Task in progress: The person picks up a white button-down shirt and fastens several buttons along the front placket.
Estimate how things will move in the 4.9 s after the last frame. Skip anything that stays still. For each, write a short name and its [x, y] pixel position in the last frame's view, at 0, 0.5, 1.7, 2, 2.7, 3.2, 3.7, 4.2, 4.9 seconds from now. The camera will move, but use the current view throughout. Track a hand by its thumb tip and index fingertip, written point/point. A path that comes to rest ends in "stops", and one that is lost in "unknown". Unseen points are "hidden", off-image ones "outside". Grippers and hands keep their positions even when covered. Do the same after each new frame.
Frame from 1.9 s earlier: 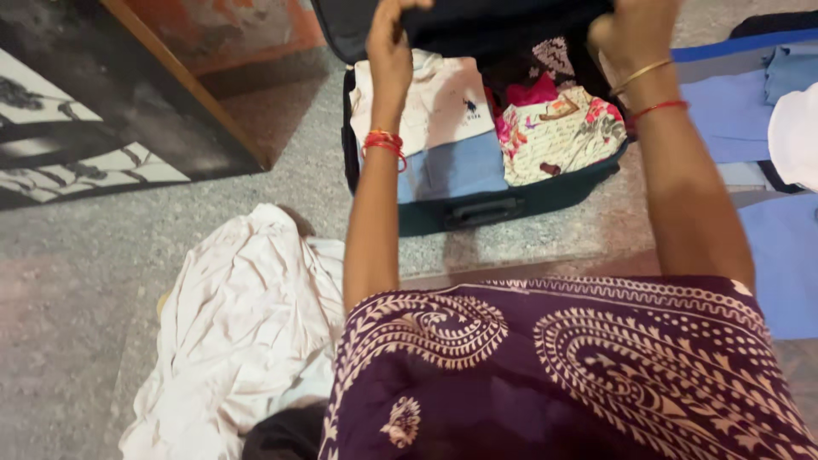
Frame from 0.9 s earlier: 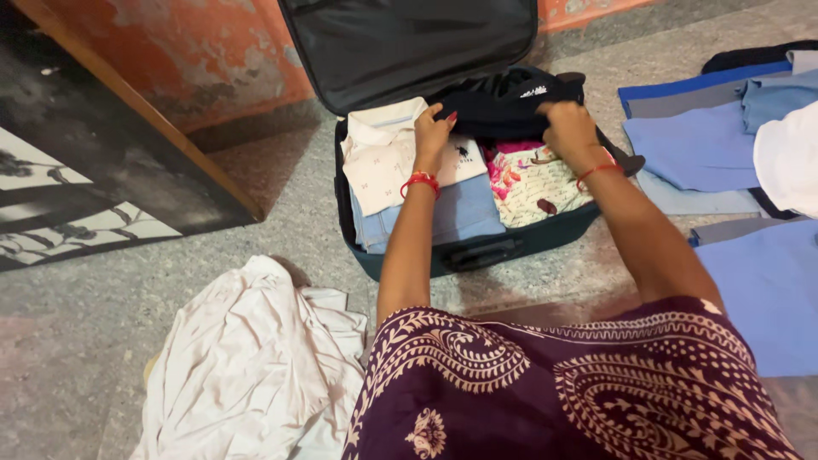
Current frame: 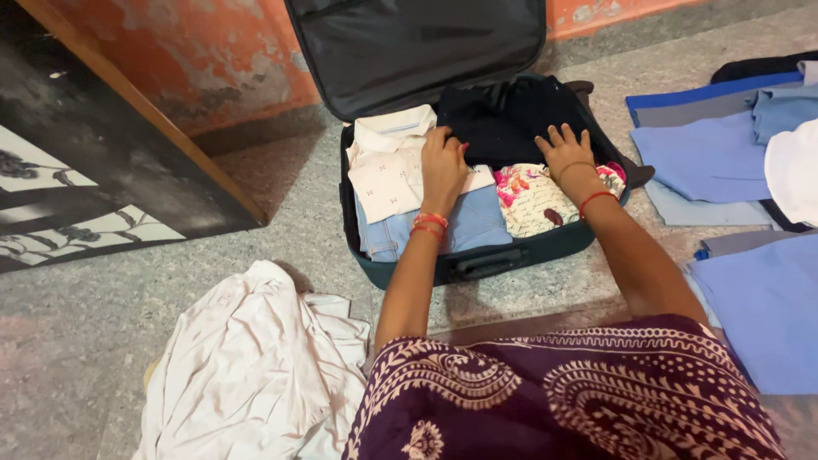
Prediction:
folded black garment: [509, 121] [502, 119] [486, 125] [485, 131] [494, 124] stops
left hand: [464, 146]/[460, 141] [498, 155]/[473, 128] [457, 130]/[430, 117] [449, 131]/[418, 122] [461, 162]/[437, 134] [459, 179]/[443, 147] stops
right hand: [546, 171]/[536, 136] [508, 132]/[507, 100] [510, 146]/[515, 121] [510, 146]/[515, 123] [510, 150]/[529, 134] [477, 144]/[488, 139] [493, 141]/[490, 132] [476, 114]/[468, 123] [433, 125]/[436, 101]

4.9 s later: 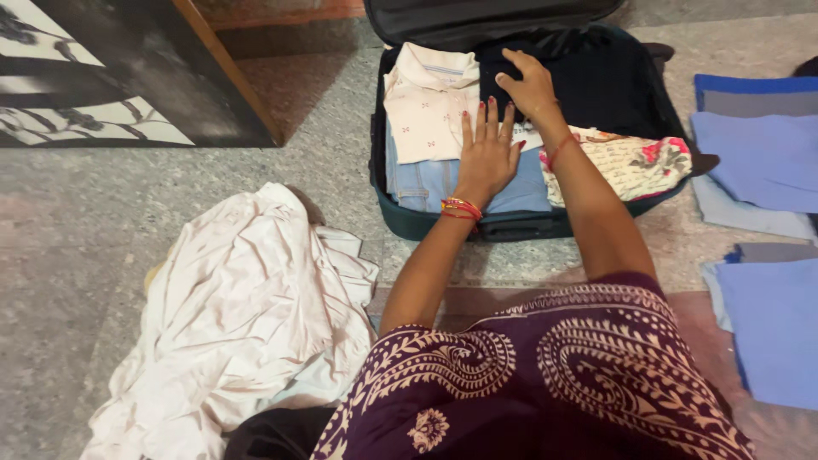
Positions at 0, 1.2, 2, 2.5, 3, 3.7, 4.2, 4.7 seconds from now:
left hand: [519, 141]/[508, 103] [519, 136]/[493, 100] [484, 173]/[476, 136] [480, 176]/[473, 141] [484, 193]/[479, 160] [463, 228]/[462, 195] [437, 223]/[446, 197] [430, 248]/[438, 209]
right hand: [501, 75]/[509, 47] [612, 175]/[614, 191] [525, 149]/[524, 115] [576, 178]/[612, 138] [586, 173]/[601, 143] [580, 248]/[595, 198] [589, 255]/[601, 206] [592, 260]/[601, 214]

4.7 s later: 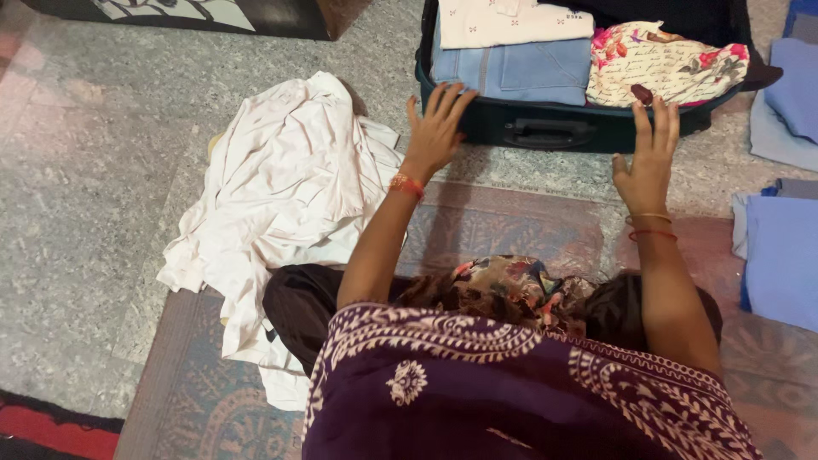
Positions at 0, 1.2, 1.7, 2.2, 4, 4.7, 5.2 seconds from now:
white button-down shirt with dark buttons: [291, 179] [315, 182] [364, 193] [402, 199] [546, 83] [536, 92] [547, 102]
left hand: [455, 136]/[467, 94] [487, 201]/[480, 168] [537, 253]/[554, 209] [446, 172]/[449, 137] outside [486, 207]/[480, 211] [556, 183]/[568, 179]
right hand: [616, 159]/[635, 105] [613, 145]/[639, 105] [515, 197]/[495, 179] [563, 174]/[546, 163] unknown

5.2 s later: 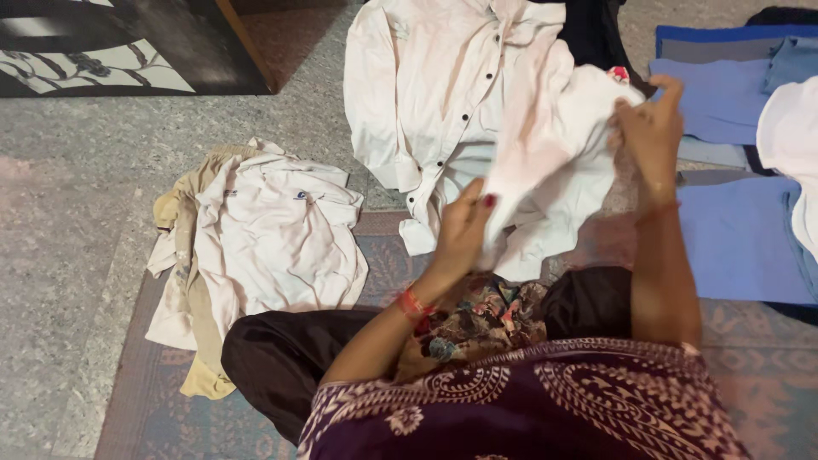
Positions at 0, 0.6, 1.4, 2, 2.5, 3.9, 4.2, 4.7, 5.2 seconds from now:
white button-down shirt with dark buttons: [479, 128] [491, 127] [501, 118] [503, 133] [511, 154] [509, 169] [506, 172] [513, 160] [520, 155]
left hand: [496, 203]/[505, 199] [479, 212]/[468, 184] [448, 212]/[438, 195] [446, 231]/[423, 200] [462, 287]/[448, 277] [438, 269]/[437, 258] [466, 202]/[448, 199] [533, 79]/[527, 44] [507, 82]/[525, 47]
right hand: [622, 104]/[642, 84] [673, 120]/[725, 77] [508, 217]/[511, 178] [493, 235]/[492, 228] [499, 274]/[490, 267] [657, 240]/[658, 231] [588, 141]/[590, 123] [537, 114]/[541, 66] [551, 49]/[571, 32]

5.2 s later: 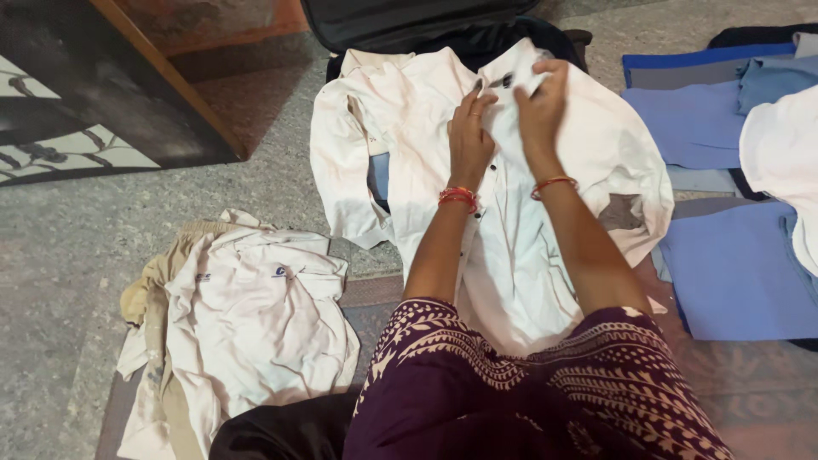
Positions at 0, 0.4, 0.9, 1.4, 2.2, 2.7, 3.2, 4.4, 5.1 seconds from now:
left hand: [478, 129]/[490, 96] [491, 124]/[497, 102] [489, 118]/[493, 93] [492, 117]/[488, 107] [494, 120]/[489, 117] [489, 121]/[485, 120] [493, 122]/[488, 122] stops
right hand: [517, 94]/[534, 77] [505, 115]/[515, 113] [509, 110]/[508, 105] [507, 115]/[509, 106] [515, 115]/[513, 116] [511, 124]/[517, 118] [503, 123]/[502, 121] [497, 130]/[503, 124] [499, 131]/[505, 121]

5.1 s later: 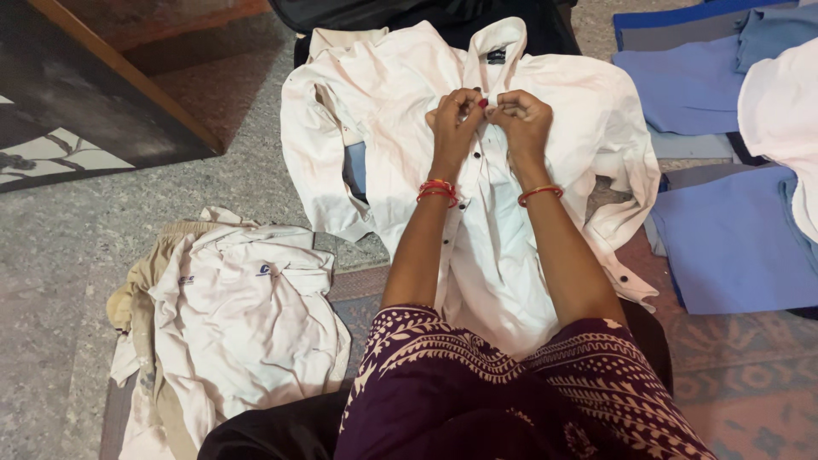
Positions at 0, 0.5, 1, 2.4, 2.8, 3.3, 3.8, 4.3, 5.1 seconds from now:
white button-down shirt with dark buttons: [486, 192] [486, 193] [486, 196] [482, 196] [479, 196] [467, 194] [473, 194] [474, 195] [477, 202]
left hand: [483, 108]/[482, 102] [478, 111]/[478, 110] [473, 117]/[475, 112] [467, 113]/[467, 116] [466, 112]/[464, 112] [457, 111]/[456, 113] [461, 111]/[460, 106] [460, 121]/[461, 112] [468, 139]/[465, 109]
right hand: [490, 112]/[496, 101] [493, 108]/[492, 106] [489, 111]/[484, 112] [478, 124]/[481, 119] [477, 118]/[481, 116] [470, 113]/[475, 112] stops

